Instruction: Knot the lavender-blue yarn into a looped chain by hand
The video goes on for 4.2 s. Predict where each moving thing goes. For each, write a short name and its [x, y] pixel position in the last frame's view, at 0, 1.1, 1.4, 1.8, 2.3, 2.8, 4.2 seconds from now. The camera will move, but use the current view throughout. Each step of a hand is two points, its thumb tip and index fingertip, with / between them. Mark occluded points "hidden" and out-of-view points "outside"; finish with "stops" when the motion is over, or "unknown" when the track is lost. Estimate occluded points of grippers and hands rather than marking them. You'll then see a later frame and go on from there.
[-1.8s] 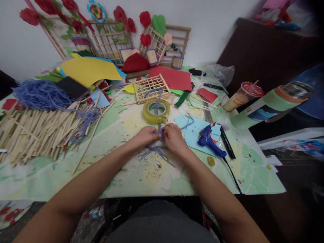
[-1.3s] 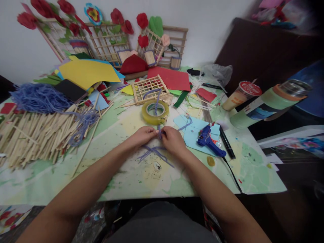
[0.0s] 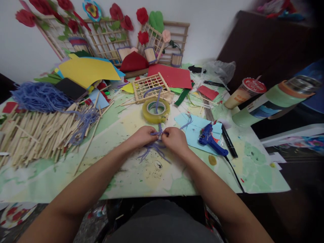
left hand: [159, 137]/[154, 139] [173, 170]/[173, 168] [163, 129]/[163, 134] [162, 133]/[161, 133] [157, 136]/[160, 133] [162, 131]/[159, 134] [163, 136]/[160, 133]
right hand: [164, 135]/[165, 137] [162, 134]/[162, 135] [163, 132]/[163, 135] [163, 132]/[162, 136] [162, 134]/[162, 137] [162, 134]/[163, 137] [193, 113]/[197, 116]

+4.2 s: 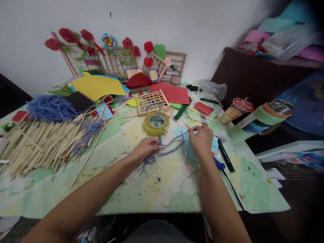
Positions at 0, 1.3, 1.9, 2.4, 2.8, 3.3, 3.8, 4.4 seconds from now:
lavender-blue yarn strands: [161, 145] [164, 148] [165, 150] [164, 154] [163, 148] [164, 148] [163, 148] [161, 148]
left hand: [163, 148]/[160, 145] [164, 153]/[165, 152] [163, 162]/[165, 165] [150, 203]/[166, 199] [161, 138]/[159, 138] [166, 144]/[162, 149] [164, 146]/[162, 147] [162, 142]/[159, 145]
right hand: [190, 128]/[194, 130] [164, 143]/[167, 150] [165, 150]/[169, 154] [169, 150]/[168, 153] [167, 149]/[168, 153] [166, 148]/[168, 152] [162, 150]/[167, 154] [164, 143]/[165, 147]

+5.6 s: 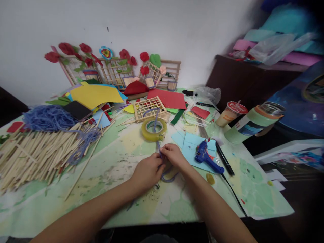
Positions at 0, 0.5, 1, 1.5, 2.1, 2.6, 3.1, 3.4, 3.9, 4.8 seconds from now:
left hand: [164, 166]/[164, 169] [162, 162]/[159, 166] [78, 153]/[97, 153] [157, 152]/[157, 153] [160, 158]/[160, 155] [157, 157]/[157, 157] [158, 154]/[155, 156] [158, 154]/[156, 158] [157, 152]/[154, 153] [158, 151]/[154, 153]
right hand: [160, 150]/[162, 156] [162, 153]/[163, 150] [161, 156]/[161, 153] [159, 158]/[158, 155] [159, 161]/[159, 157] [158, 160]/[158, 157] [157, 160]/[159, 156] [156, 159]/[160, 158] [154, 169]/[163, 169] [183, 135]/[184, 135]

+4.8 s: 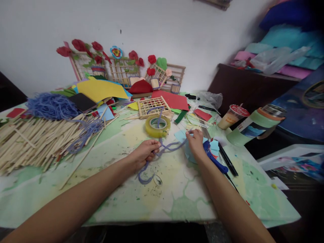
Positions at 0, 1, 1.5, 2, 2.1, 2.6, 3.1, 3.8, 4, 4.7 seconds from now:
left hand: [163, 145]/[158, 146] [160, 151]/[158, 151] [168, 161]/[166, 167] [170, 169]/[167, 173] [171, 171]/[168, 176] [166, 151]/[165, 144] [154, 146]/[153, 149] [164, 146]/[162, 149] [163, 147]/[159, 149] [161, 146]/[157, 149]
right hand: [187, 132]/[188, 133] [164, 150]/[167, 155] [165, 147]/[168, 156] [162, 153]/[166, 153] [163, 155]/[166, 152] [163, 154]/[164, 150] [164, 154]/[164, 150] [163, 156]/[162, 153] [164, 156]/[163, 152] [164, 146]/[167, 153]

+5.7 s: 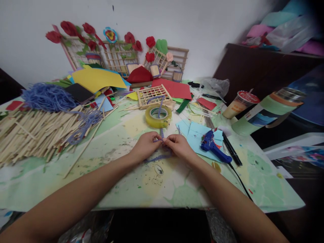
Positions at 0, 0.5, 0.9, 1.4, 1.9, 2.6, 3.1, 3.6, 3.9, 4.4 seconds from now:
right hand: [163, 139]/[165, 146] [163, 138]/[165, 141] [163, 137]/[163, 138] [163, 138]/[164, 139] [165, 143]/[165, 138] [165, 144]/[163, 141] [161, 145]/[160, 139] [160, 148]/[158, 150] [152, 173]/[151, 169] [163, 143]/[163, 135]

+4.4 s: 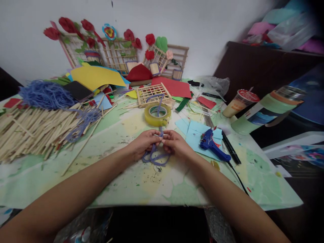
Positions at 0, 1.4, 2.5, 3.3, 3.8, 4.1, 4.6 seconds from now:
left hand: [164, 139]/[162, 136] [162, 143]/[162, 142] [162, 135]/[160, 130] [164, 141]/[162, 142] [163, 137]/[161, 138] [160, 135]/[159, 136] [161, 135]/[158, 136]
right hand: [161, 141]/[162, 134] [163, 140]/[165, 145] [163, 141]/[162, 139] [162, 144]/[164, 144] [160, 148]/[164, 150] [160, 152]/[162, 153] [187, 120]/[185, 124]

